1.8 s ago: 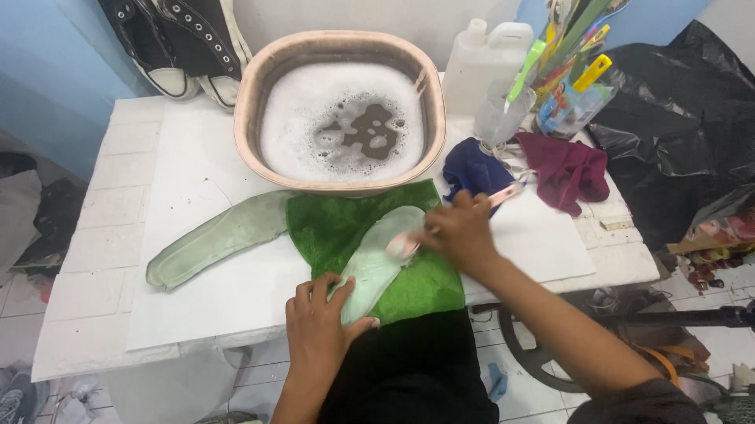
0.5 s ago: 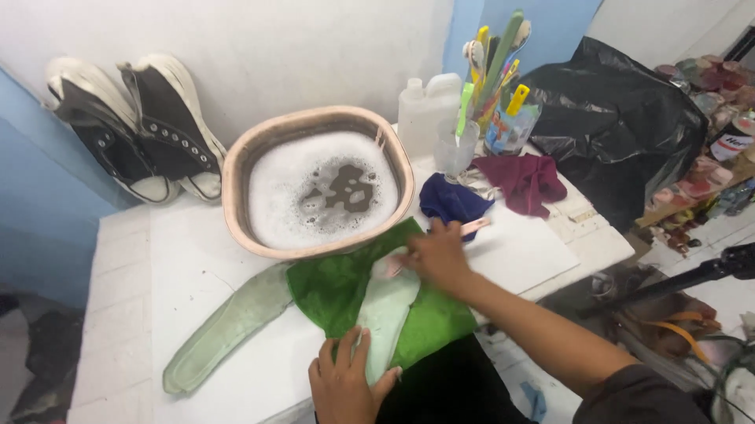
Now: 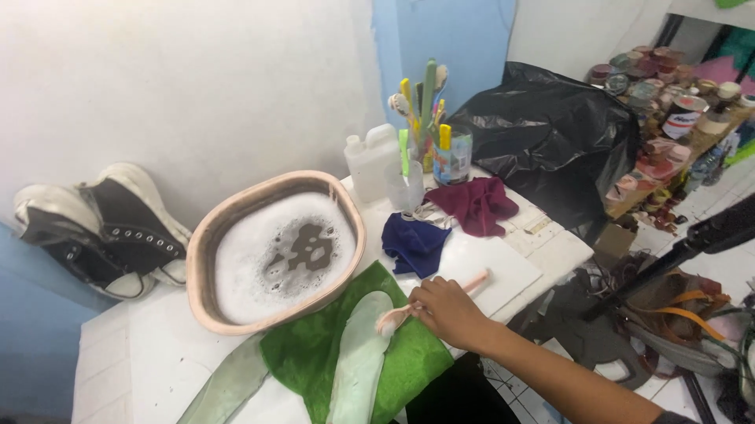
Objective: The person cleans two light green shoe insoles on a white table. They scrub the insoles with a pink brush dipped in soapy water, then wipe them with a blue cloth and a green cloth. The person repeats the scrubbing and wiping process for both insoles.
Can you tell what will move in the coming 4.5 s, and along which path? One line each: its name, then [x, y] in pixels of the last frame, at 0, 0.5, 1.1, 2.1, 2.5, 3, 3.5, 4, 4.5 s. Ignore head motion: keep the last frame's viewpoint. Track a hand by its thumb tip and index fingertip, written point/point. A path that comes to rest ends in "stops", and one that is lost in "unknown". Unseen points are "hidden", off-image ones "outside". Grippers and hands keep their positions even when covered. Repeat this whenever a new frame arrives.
light green shoe insole: hidden hidden [357, 368] [355, 372] [353, 375] [355, 375] [357, 368] [346, 387] [346, 373]
pink brush: [434, 300] [489, 257] stops
blue cloth: [414, 244] [411, 247] [347, 403] [389, 305] [389, 286] [408, 250] [343, 358] [389, 257] [394, 258]
right hand: [415, 311]/[414, 307] [412, 225]/[416, 217] outside [362, 267]/[371, 276] [351, 323]/[354, 308] [428, 230]/[426, 231] [327, 422]/[334, 413] [372, 269]/[380, 269] [400, 250]/[401, 261]

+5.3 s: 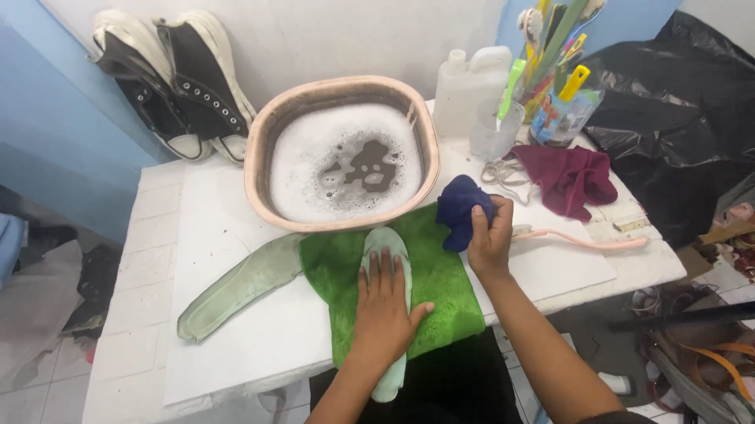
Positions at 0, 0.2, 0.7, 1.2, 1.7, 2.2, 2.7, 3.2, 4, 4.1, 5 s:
light green shoe insole: [387, 312] [391, 307] [399, 320] [395, 319] [393, 315] [391, 315] [399, 293] stops
blue cloth: [461, 208] [461, 202] [458, 222] [444, 225] [460, 204] [481, 213] [547, 224] [496, 266] [495, 271] [500, 265] [476, 295]
left hand: [430, 300]/[396, 255] [428, 301]/[410, 259] [400, 282]/[381, 264] [397, 282]/[382, 257] [396, 284]/[377, 256] [393, 282]/[373, 251] [395, 259]/[403, 244] [409, 271]/[408, 245] [430, 290]/[399, 235] [436, 295]/[397, 234] [431, 294]/[389, 235]
right hand: [480, 206]/[482, 205] [467, 208]/[475, 205] [402, 248]/[403, 245] [407, 270]/[386, 242] [426, 224]/[420, 225] [520, 179]/[503, 189] [595, 207]/[593, 192] [439, 267]/[430, 260] [456, 293]/[428, 278] [445, 289]/[431, 270] [451, 237]/[443, 231]

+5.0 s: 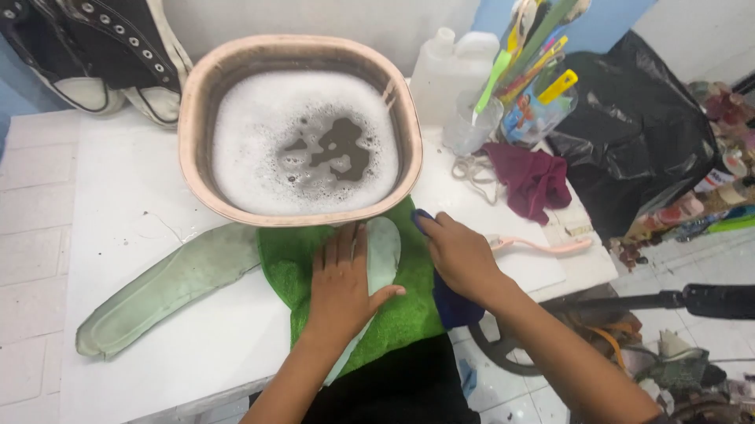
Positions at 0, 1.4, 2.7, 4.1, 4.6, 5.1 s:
light green shoe insole: [372, 294] [335, 299] [333, 299] [341, 299] [84, 242] [84, 242]
blue cloth: [452, 294] [477, 264] [477, 270] [501, 364] [533, 339] [640, 179]
left hand: [406, 293]/[362, 228] [373, 279]/[396, 252] [382, 280]/[392, 265] [286, 320]/[268, 304] [19, 253]/outside [305, 337]/[296, 308]
right hand: [429, 233]/[418, 225] [444, 285]/[416, 267] [424, 256]/[410, 247] [501, 349]/[527, 335] [554, 318]/[561, 302] [724, 157]/[678, 140]

